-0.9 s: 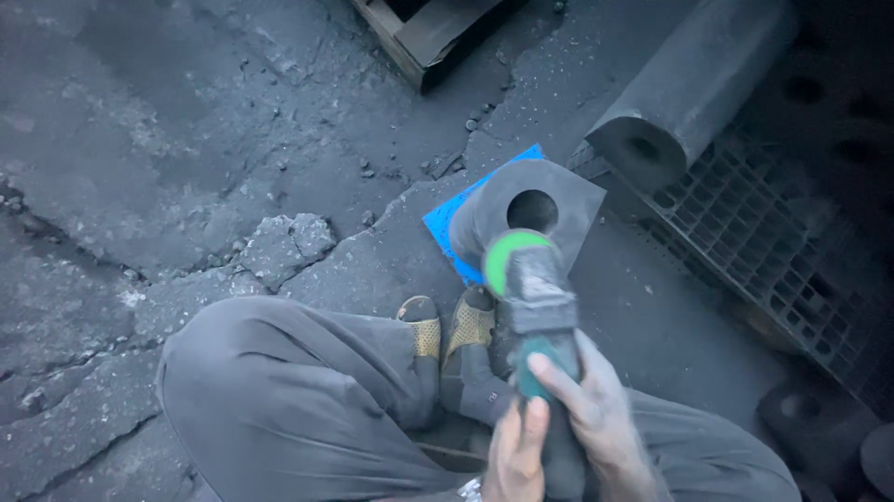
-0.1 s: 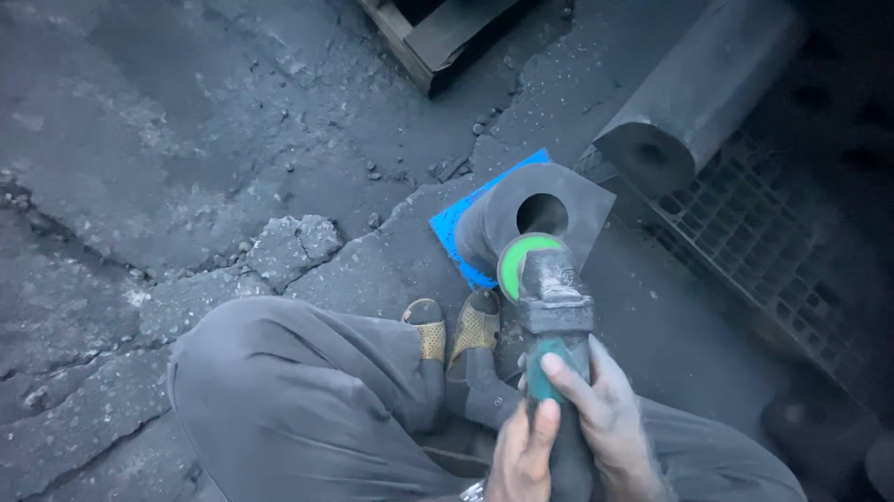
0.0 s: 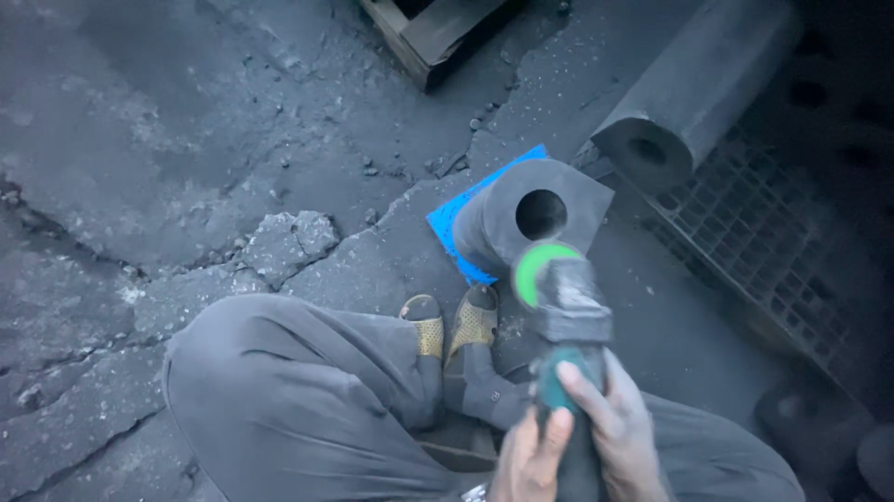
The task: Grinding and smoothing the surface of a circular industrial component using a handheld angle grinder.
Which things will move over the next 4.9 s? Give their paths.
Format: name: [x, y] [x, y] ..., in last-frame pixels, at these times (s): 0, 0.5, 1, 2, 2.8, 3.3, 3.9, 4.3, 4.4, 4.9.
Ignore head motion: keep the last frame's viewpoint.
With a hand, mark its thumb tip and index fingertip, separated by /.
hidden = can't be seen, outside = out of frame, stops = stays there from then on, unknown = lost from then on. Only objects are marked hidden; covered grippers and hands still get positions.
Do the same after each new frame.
angle grinder with green disc: [568, 342] [586, 352] [575, 349] [552, 324] [552, 326] [565, 343] [534, 306] [577, 348] [555, 338] [682, 375]
left hand: [560, 429]/[564, 399] [561, 425]/[563, 400] [555, 424]/[558, 396] [542, 395]/[559, 370] [537, 393]/[553, 365] [544, 414]/[548, 380] [520, 371]/[542, 356] [553, 413]/[559, 385] [544, 410]/[554, 387] [674, 457]/[624, 415]
right hand: [572, 371]/[557, 363] [580, 375]/[566, 363] [569, 374]/[558, 363] [551, 352]/[543, 341] [547, 349]/[539, 339] [558, 369]/[547, 358] [533, 326]/[525, 318] [572, 369]/[555, 359] [555, 366]/[543, 355] [687, 385]/[660, 370]

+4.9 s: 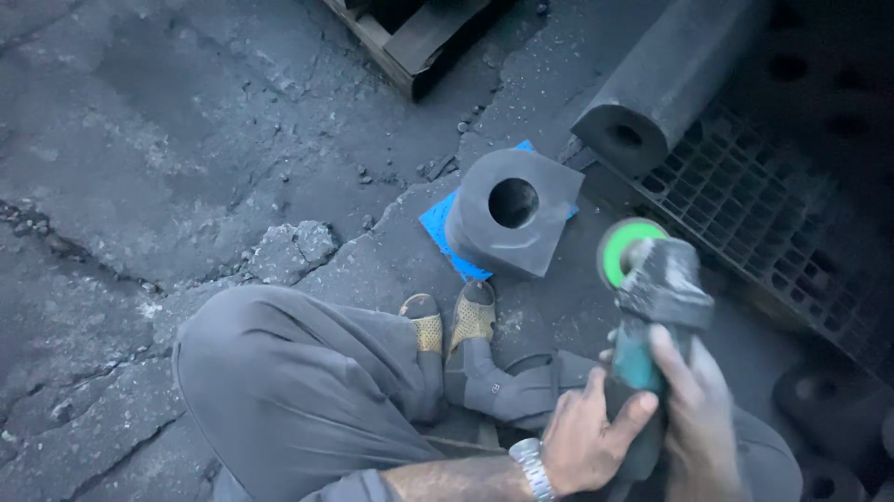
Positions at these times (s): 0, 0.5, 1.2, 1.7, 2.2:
angle grinder with green disc: [654, 326] [611, 301] [609, 295] [583, 313] [571, 320]
left hand: [648, 400]/[607, 375] [605, 390]/[611, 351] [597, 393]/[605, 359] [581, 379]/[588, 342] [572, 381]/[581, 346]
right hand: [656, 333]/[636, 327] [593, 308]/[597, 299] [586, 307]/[593, 298] [561, 327]/[577, 312] [555, 326]/[569, 319]

